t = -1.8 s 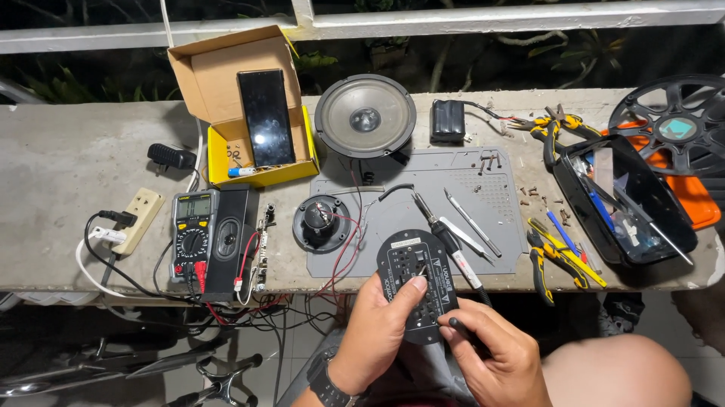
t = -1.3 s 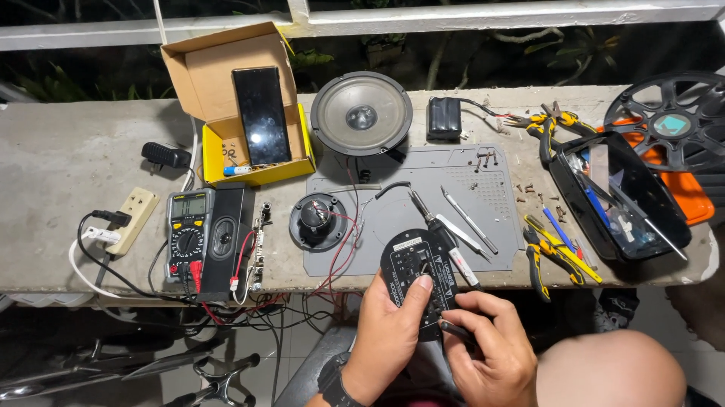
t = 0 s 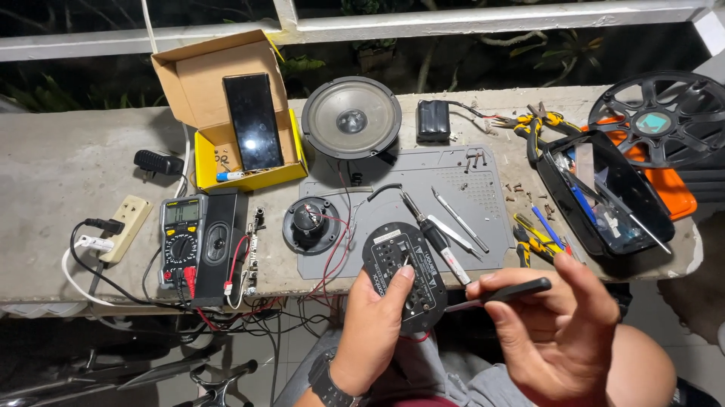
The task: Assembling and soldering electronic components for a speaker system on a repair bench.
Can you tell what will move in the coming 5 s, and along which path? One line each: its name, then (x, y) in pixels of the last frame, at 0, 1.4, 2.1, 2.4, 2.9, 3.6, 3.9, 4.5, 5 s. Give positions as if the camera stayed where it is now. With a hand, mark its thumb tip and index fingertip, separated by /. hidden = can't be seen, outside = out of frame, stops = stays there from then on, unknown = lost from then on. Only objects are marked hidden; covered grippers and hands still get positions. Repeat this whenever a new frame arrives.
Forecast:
black oval amplifier module with green circuit board: (404, 275) (403, 274) (403, 273) (401, 273) (402, 273) (362, 287) (350, 291) (325, 303) (397, 242)
black precision screwdriver: (504, 294) (440, 314) (441, 312) (436, 312) (435, 312) (496, 191) (481, 194) (496, 212) (496, 212)
black and white soldering iron: (434, 236) (434, 236) (434, 236) (434, 236) (434, 236) (434, 236) (434, 236) (438, 235) (486, 247)
left hand: (408, 267)/(413, 253) (405, 265)/(408, 256) (404, 265)/(408, 257) (401, 264)/(404, 255) (404, 265)/(405, 254) (369, 278)/(380, 255) (349, 284)/(366, 254) (309, 304)/(341, 251) (395, 252)/(394, 232)
right hand: (493, 314)/(565, 263) (465, 338)/(452, 321) (444, 338)/(457, 312) (436, 340)/(451, 312) (452, 326)/(446, 318) (498, 202)/(505, 163) (480, 200)/(483, 191) (448, 271)/(453, 251) (490, 309)/(496, 272)

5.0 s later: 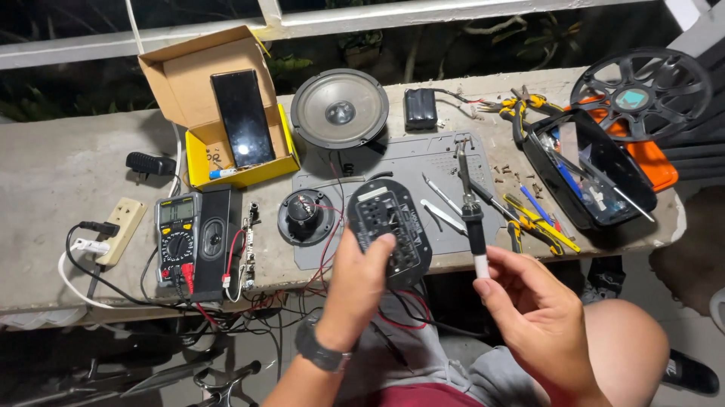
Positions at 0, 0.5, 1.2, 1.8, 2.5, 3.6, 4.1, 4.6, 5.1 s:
black oval amplifier module with green circuit board: (390, 231) (420, 204) (416, 215) (417, 216) (417, 216) (417, 216) (417, 216) (417, 216) (423, 216)
black and white soldering iron: (473, 226) (474, 229) (437, 228) (272, 230) outside (75, 208) (87, 207) stops
left hand: (386, 237)/(385, 219) (448, 213)/(391, 177) (393, 235)/(387, 212) (270, 264)/(298, 249) (6, 330)/(1, 314) (55, 224)/(57, 228) (274, 289)/(273, 270) (395, 280)/(391, 246) (405, 254)/(407, 254)
right hand: (481, 285)/(485, 250) (481, 295)/(486, 257) (443, 279)/(441, 250) (335, 367)/(328, 325) (297, 377)/(286, 364) (288, 374)/(280, 361) (329, 333)/(322, 328) (455, 304)/(448, 296) (457, 261)/(463, 238)

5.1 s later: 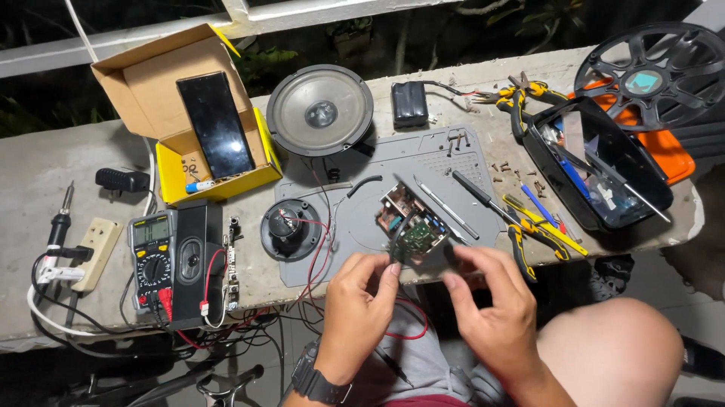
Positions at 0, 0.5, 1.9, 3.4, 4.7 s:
black oval amplifier module with green circuit board: (415, 224) (416, 224) (437, 234) (437, 241) (450, 240)
left hand: (395, 268)/(398, 268) (400, 255)/(402, 251) (409, 241)/(403, 208) (415, 291)/(382, 231) (403, 273)/(408, 251)
right hand: (451, 276)/(457, 250) (441, 245)/(441, 224) (437, 280)/(472, 242) (474, 265)/(477, 239) (489, 258)/(485, 237)

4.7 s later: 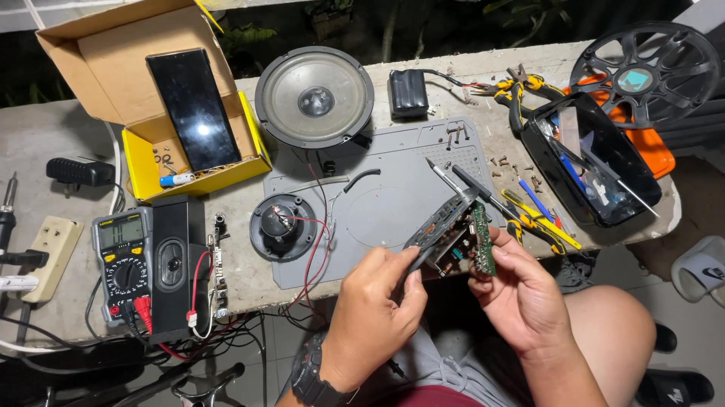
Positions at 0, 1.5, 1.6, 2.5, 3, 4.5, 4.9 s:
left hand: (414, 273)/(419, 250) (411, 270)/(417, 249) (412, 269)/(417, 249) (404, 251)/(408, 234) (410, 283)/(413, 246) (474, 401)/(468, 380) (474, 398)/(489, 391)
right hand: (492, 254)/(487, 232) (453, 254)/(460, 255) (457, 255)/(461, 257) (425, 324)/(422, 312) (425, 336)/(418, 327) (443, 386)/(444, 386) (437, 375)/(440, 376)

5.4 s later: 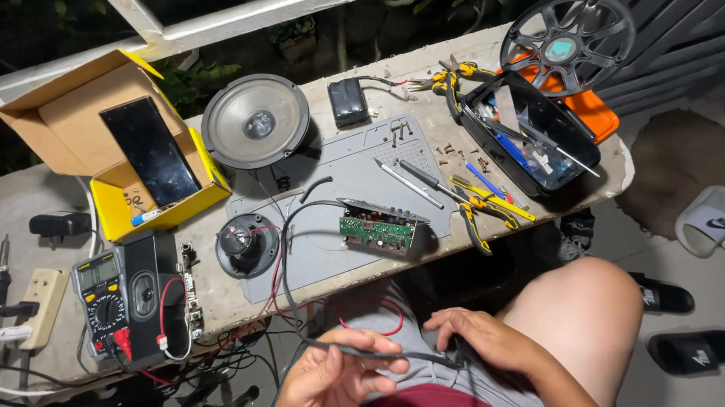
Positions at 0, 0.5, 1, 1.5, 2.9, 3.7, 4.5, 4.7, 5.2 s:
black oval amplifier module with green circuit board: (379, 228) (379, 228) (370, 234) (333, 251) (344, 243) stops
black and white soldering iron: (3, 283) (3, 283) (3, 283) (3, 283) (3, 283) (3, 283) outside (70, 383) (456, 294)
left hand: (337, 353)/(372, 340) (400, 371)/(384, 383) (400, 297)/(364, 250) (370, 279)/(357, 267) (328, 279)/(300, 254) (158, 359)/(122, 334) outside outside (279, 273)/(279, 265)
right hand: (456, 314)/(442, 350) (450, 256)/(446, 246) (397, 229)/(391, 222) (323, 245)/(312, 235) (393, 225)/(373, 217) (244, 322)/(234, 317) (186, 346)/(176, 341) outside/(142, 406) (419, 359)/(432, 335)

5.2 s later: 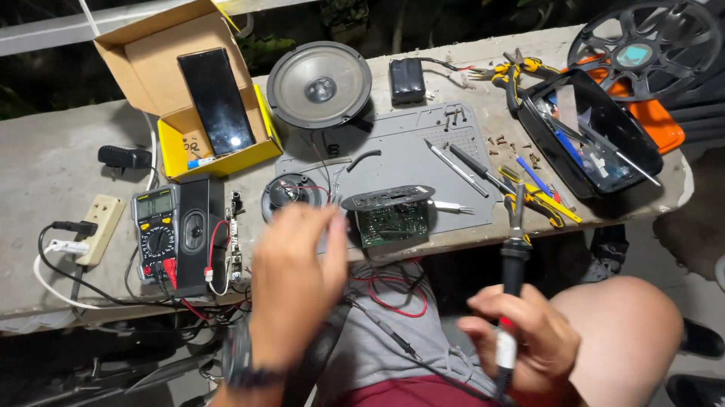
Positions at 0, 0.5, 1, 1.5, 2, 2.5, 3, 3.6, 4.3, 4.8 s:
black and white soldering iron: (514, 266) (545, 248) (488, 201) (439, 202) (426, 210) (480, 214) (497, 245) (556, 235) (592, 221) (565, 219)
thin red and black speaker wire: (326, 198) (327, 186) (321, 190) (272, 173) (260, 208) (292, 248) (447, 286) (505, 258) (525, 257) (500, 261)
left hand: (340, 222)/(340, 215) (329, 186)/(331, 188) (319, 191)/(322, 188) (258, 165)/(256, 158) (255, 204)/(254, 202) (311, 251)/(314, 239) (443, 285)/(438, 291) (500, 265)/(496, 272) (521, 262)/(517, 257) (492, 268)/(490, 267)
right hand: (465, 325)/(481, 304) (516, 294)/(517, 274) (451, 254)/(456, 233) (415, 251)/(415, 235) (404, 259)/(400, 245) (433, 259)/(445, 243) (457, 296)/(467, 283) (510, 265)/(516, 261) (527, 265)/(553, 256) (505, 273)/(531, 251)

